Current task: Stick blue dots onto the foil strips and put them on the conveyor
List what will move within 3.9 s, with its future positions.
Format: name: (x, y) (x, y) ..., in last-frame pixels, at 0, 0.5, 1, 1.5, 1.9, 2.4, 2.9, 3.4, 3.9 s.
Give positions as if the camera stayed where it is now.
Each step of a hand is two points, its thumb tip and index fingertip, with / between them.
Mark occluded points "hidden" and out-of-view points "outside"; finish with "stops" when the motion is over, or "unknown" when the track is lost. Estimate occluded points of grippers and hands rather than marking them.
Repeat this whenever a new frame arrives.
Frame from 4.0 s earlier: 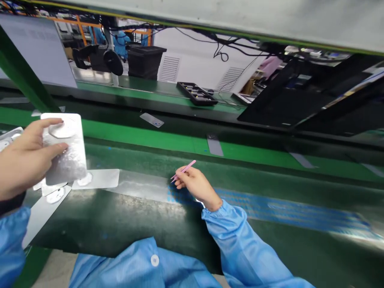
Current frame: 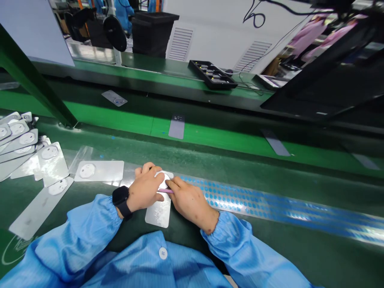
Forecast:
pink tweezers: (166, 191) (165, 183) (162, 107) (168, 123) (174, 138) (194, 175) (192, 171) (190, 171) (182, 170)
silver foil plate: (160, 201) (161, 201) (139, 126) (112, 117) stops
silver foil plate: (177, 126) (177, 126) (168, 135) (159, 142) (152, 148) (157, 202) (161, 204) stops
blue dot sticker: hidden hidden hidden hidden hidden hidden hidden (176, 184) (167, 187)
left hand: (161, 199)/(161, 183) (159, 195)/(161, 181) (141, 163)/(135, 161) (139, 158)/(136, 157) (143, 154)/(133, 144) (152, 186)/(156, 170) (156, 195)/(161, 181) (157, 199)/(162, 182) (159, 199)/(162, 182)
right hand: (170, 191)/(165, 185) (166, 189)/(165, 178) (157, 115)/(161, 112) unknown

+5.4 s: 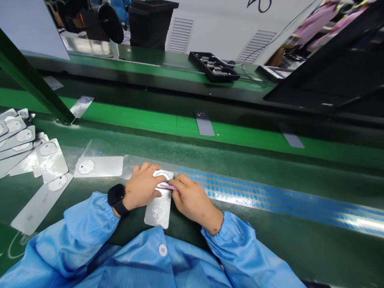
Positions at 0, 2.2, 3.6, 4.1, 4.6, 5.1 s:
pink tweezers: (167, 187) hidden (189, 169) (172, 160) stops
silver foil plate: (159, 200) (104, 108) stops
silver foil plate: (205, 123) hidden (154, 195) (155, 199) stops
blue dot sticker: hidden hidden (175, 186) (161, 178) stops
left hand: (159, 194)/(164, 182) (149, 158)/(136, 142) (157, 191)/(164, 171) (160, 195)/(162, 172) (159, 195)/(161, 172) (159, 196)/(160, 177)

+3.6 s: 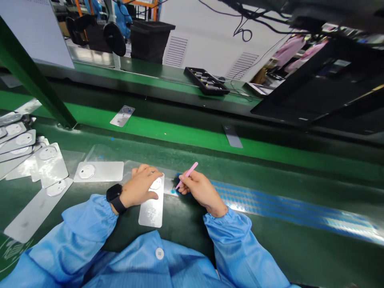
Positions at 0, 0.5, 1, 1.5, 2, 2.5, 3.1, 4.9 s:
pink tweezers: (187, 175) (171, 166) (170, 165) (169, 167) (180, 164) (159, 192) (175, 151) (169, 121)
silver foil plate: (152, 201) (153, 204) (152, 204) (153, 204) (153, 203) (152, 205) (150, 173) (115, 109)
silver foil plate: (233, 136) (233, 136) (233, 136) (233, 136) (233, 136) (233, 136) (233, 136) (173, 117)
silver foil plate: (98, 171) (98, 171) (98, 171) (98, 171) (98, 171) (98, 171) (98, 171) (24, 209)
blue dot sticker: (173, 191) (160, 184) (160, 183) (160, 184) (159, 184) (159, 184) (160, 152) hidden
left hand: (155, 197)/(163, 177) (158, 201)/(161, 178) (158, 201)/(160, 178) (158, 202)/(159, 183) (159, 200)/(158, 187) (158, 202)/(157, 180) (152, 174)/(152, 164) (3, 212)/(27, 197)
right hand: (176, 175)/(180, 182) (162, 168)/(164, 173) (162, 169)/(164, 173) (162, 169)/(164, 173) (171, 168)/(170, 172) (163, 192)/(158, 187) (161, 158)/(159, 154) (171, 127)/(171, 127)

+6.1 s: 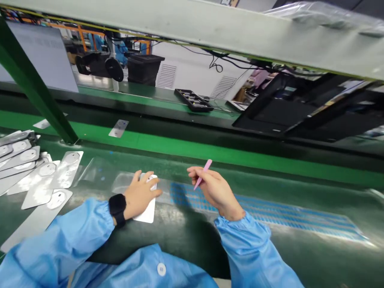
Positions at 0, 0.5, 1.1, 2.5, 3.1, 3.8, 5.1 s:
pink tweezers: (203, 174) (188, 173) (185, 173) (172, 183) (172, 182) (167, 192) (183, 125)
silver foil plate: (146, 202) (147, 201) (147, 204) (149, 210) (149, 209) (150, 209) (153, 134)
blue dot sticker: hidden hidden (173, 185) (158, 196) (157, 195) hidden hidden
left hand: (151, 194)/(159, 194) (152, 211)/(155, 188) (151, 208)/(156, 188) (153, 205)/(154, 191) (151, 205)/(154, 196) (150, 203)/(155, 198) (75, 153)/(70, 150)
right hand: (194, 168)/(190, 173) (176, 173)/(180, 177) (175, 172)/(179, 177) (163, 181)/(164, 186) (163, 182)/(164, 186) (168, 193)/(162, 195) (170, 133)/(174, 130)

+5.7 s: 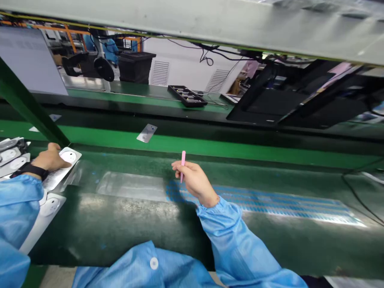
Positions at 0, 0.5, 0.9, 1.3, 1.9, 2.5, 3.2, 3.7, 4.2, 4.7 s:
pink tweezers: (182, 166) (181, 173) (180, 173) (180, 173) (171, 177) (171, 178) (170, 178) (160, 201) (164, 195) (169, 149)
silver foil plate: (100, 189) (129, 200) (151, 208) (152, 213) (152, 215) (152, 214) (152, 214) (155, 217) (158, 204) (158, 167)
blue dot sticker: hidden hidden hidden (169, 188) (159, 194) (159, 194) hidden hidden hidden (160, 151)
right hand: (176, 164)/(173, 169) (170, 177)/(172, 179) (171, 177)/(172, 180) (170, 175)/(174, 181) (162, 180)/(164, 186) (161, 181)/(163, 185) (162, 181)/(163, 185) (164, 201)/(158, 200) (167, 198)/(160, 195) (157, 157)/(159, 155)

